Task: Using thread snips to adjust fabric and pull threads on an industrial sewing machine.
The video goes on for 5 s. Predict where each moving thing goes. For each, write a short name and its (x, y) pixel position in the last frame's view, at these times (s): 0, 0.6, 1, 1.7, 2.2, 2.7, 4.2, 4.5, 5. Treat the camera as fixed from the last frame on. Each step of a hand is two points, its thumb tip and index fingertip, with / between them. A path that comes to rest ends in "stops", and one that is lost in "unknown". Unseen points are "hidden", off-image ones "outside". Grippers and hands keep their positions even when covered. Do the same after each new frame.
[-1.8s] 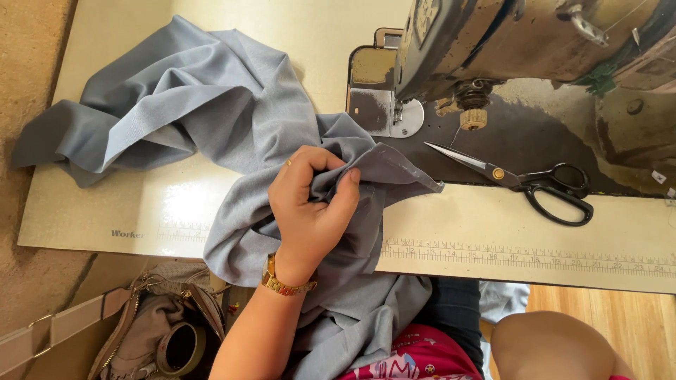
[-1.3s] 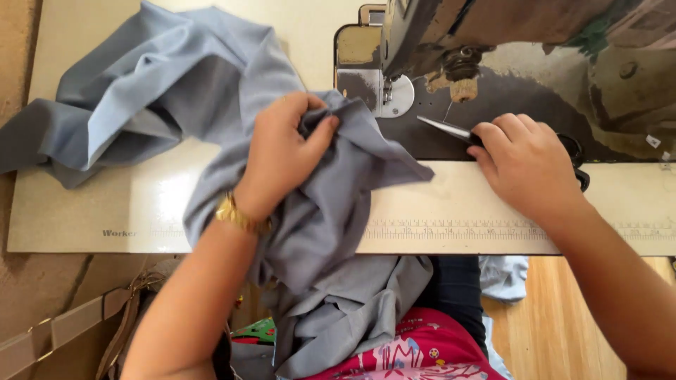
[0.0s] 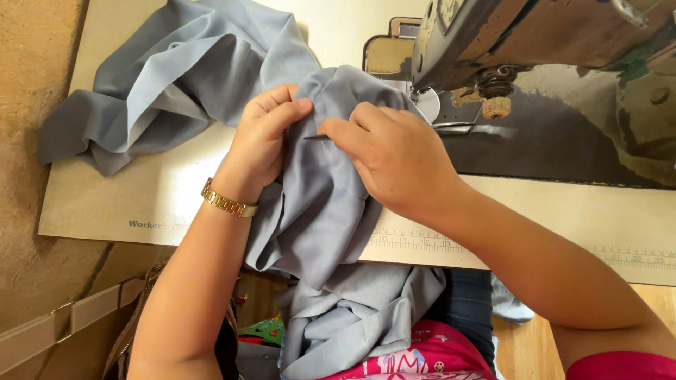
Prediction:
blue-gray fabric garment: (254, 90) (252, 100) (253, 100) (254, 101) (252, 100) (244, 101) stops
black-handled tailor scissors: (423, 131) (429, 145) (432, 142) (425, 145) (420, 147) (418, 144) (416, 141) (416, 132) (419, 132)
left hand: (310, 103)/(303, 116) (320, 108)/(326, 111) (323, 111)/(329, 111) (319, 115)/(323, 119) (321, 116)/(325, 120) (310, 98)/(324, 103) (319, 105)/(320, 120) (319, 105)/(318, 122) (318, 104)/(325, 115)
right hand: (347, 140)/(328, 131) (357, 129)/(333, 103) (361, 131)/(336, 108) (353, 131)/(333, 108) (348, 129)/(337, 118) (357, 127)/(330, 101) (352, 129)/(334, 109) (352, 124)/(330, 115) (367, 118)/(347, 92)

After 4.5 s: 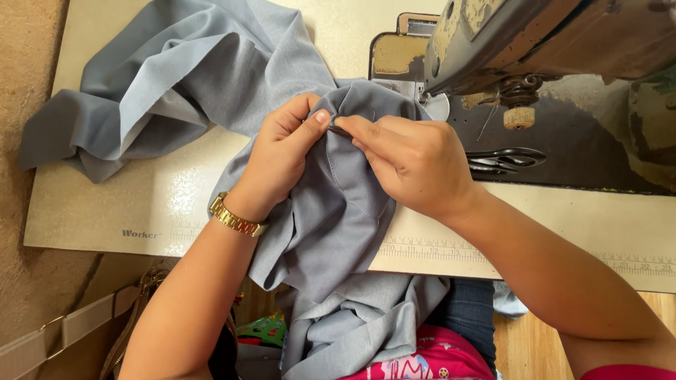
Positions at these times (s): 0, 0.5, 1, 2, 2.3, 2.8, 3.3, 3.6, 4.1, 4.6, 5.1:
black-handled tailor scissors: (439, 149) (444, 149) (442, 158) (442, 157) (441, 159) (440, 157) (447, 159) (446, 161) (446, 162) (442, 160) (439, 158)
left hand: (327, 112)/(326, 130) (326, 111)/(333, 122) (344, 130)/(339, 118) (345, 129)/(336, 117) (343, 130)/(331, 126) (344, 131)/(328, 131) (319, 114)/(330, 121) (327, 114)/(326, 131) (330, 113)/(322, 134) (330, 115)/(320, 136) (331, 116)/(325, 135)
right hand: (363, 133)/(340, 124) (379, 127)/(358, 99) (370, 143)/(345, 111) (371, 141)/(345, 111) (368, 142)/(343, 111) (365, 138)/(344, 112) (374, 143)/(345, 114) (370, 147)/(345, 115) (370, 147)/(345, 115) (367, 145)/(345, 119) (366, 140)/(349, 116)

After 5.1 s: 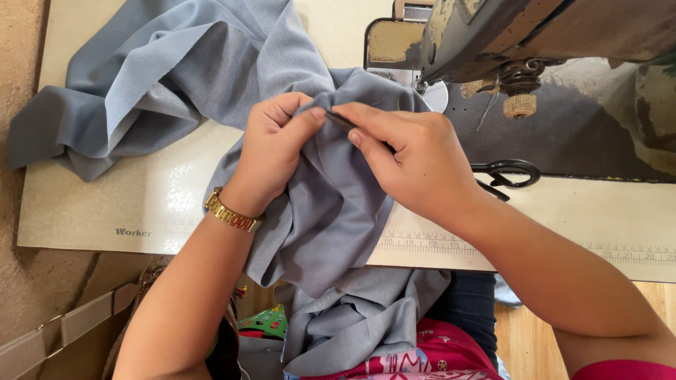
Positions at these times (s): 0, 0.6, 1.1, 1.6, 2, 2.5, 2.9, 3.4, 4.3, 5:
black-handled tailor scissors: (433, 151) (424, 141) (430, 129) (458, 166) (442, 160) (434, 159) (428, 160) (440, 153) (438, 161) (444, 162)
left hand: (321, 109)/(316, 130) (328, 111)/(321, 132) (328, 114)/(318, 138) (341, 134)/(334, 119) (340, 132)/(320, 127) (337, 132)/(310, 131) (333, 129)/(316, 128) (340, 131)/(309, 134) (339, 127)/(322, 125) (340, 131)/(320, 127)
right hand: (358, 134)/(340, 110) (351, 124)/(346, 122) (377, 121)/(378, 123) (371, 146)/(336, 117) (361, 145)/(335, 112) (354, 139)/(331, 114) (349, 137)/(331, 109) (360, 123)/(342, 93) (359, 139)/(334, 109) (362, 144)/(335, 114)

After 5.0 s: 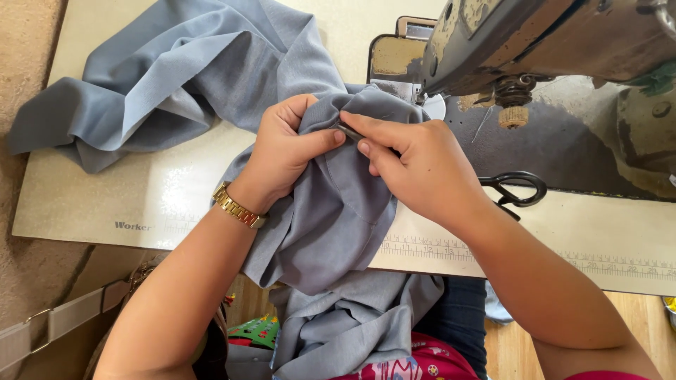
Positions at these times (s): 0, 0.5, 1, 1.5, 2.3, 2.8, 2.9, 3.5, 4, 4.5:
blue-gray fabric garment: (256, 106) (255, 106) (255, 104) (256, 106) (256, 104) (254, 107) (253, 107) (254, 107) (262, 96) (271, 128)
black-handled tailor scissors: (444, 167) (434, 165) (436, 164) (425, 140) (431, 144) (434, 152) (433, 151) (486, 157) (461, 156) (504, 249)
left hand: (346, 135)/(328, 130) (343, 134)/(323, 131) (346, 135)/(319, 135) (329, 116)/(318, 133) (325, 111)/(314, 127) (346, 123)/(342, 132) (341, 120)/(337, 129) (341, 125)/(334, 139) (297, 131)/(294, 129) (354, 225)/(334, 244)
right hand: (367, 146)/(343, 118) (359, 140)/(341, 115) (360, 141)/(342, 114) (353, 127)/(372, 137) (353, 138)/(351, 120) (356, 149)/(353, 139) (356, 145)/(354, 142) (390, 134)/(362, 120) (387, 142)/(384, 148) (417, 246)/(425, 184)

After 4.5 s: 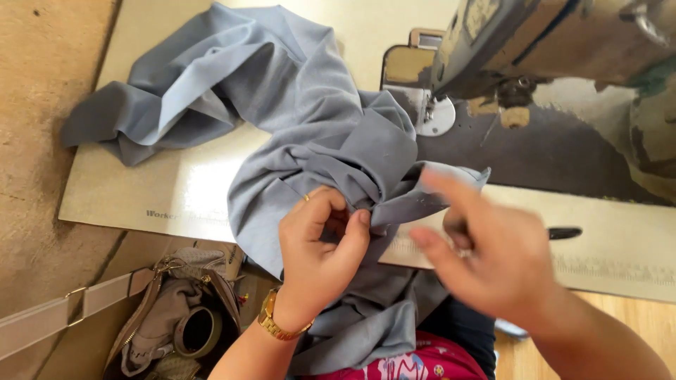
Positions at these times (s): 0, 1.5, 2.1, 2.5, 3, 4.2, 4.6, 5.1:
blue-gray fabric garment: (290, 121) (306, 131) (301, 128) (299, 132) (299, 138) (298, 132) (252, 111) (248, 106)
black-handled tailor scissors: (502, 236) (521, 256) (499, 243) (501, 235) (473, 220) (543, 193) (536, 191) (533, 145)
left hand: (362, 212)/(343, 228) (387, 207)/(392, 206) (393, 212)/(393, 207) (403, 204)/(392, 209) (385, 215)/(403, 191) (334, 209)/(340, 175) (338, 187)/(341, 150) (356, 104)/(334, 119)
right hand: (420, 233)/(429, 176) (427, 232)/(415, 196) (427, 235)/(417, 207) (453, 218)/(424, 208) (430, 194)/(422, 194) (475, 156)/(479, 159) (458, 154)/(461, 133) (466, 138)/(477, 126)

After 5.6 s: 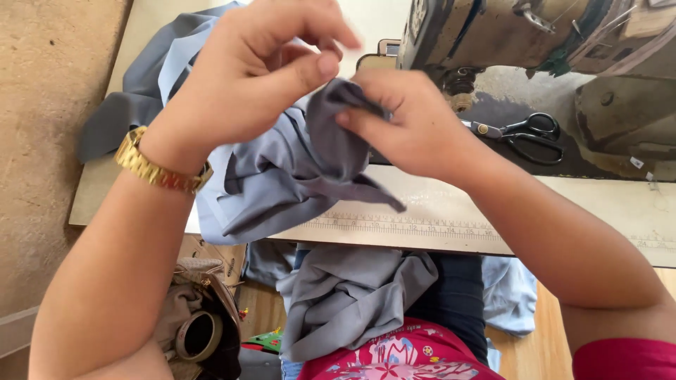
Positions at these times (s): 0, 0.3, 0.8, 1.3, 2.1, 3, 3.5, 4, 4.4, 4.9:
blue-gray fabric garment: (254, 153) (274, 123) (258, 125) (256, 125) (264, 131) (261, 132) (264, 133) (261, 130) stops
left hand: (339, 57)/(351, 53) (300, 75)/(287, 80) (273, 192)/(266, 116) (295, 151)/(296, 136) (351, 179)/(340, 193) (333, 184)/(327, 167) (350, 177)/(340, 169) (326, 178)/(316, 159) (342, 171)/(324, 161) (344, 168)/(313, 150)
right hand: (341, 113)/(358, 122) (375, 13)/(389, 31) (373, 198)/(358, 200) (333, 259)/(339, 231) (369, 166)/(369, 174) (391, 146)/(390, 160) (361, 158)/(360, 165) (374, 148)/(373, 153) (348, 157)/(347, 155) (350, 150)/(350, 158)

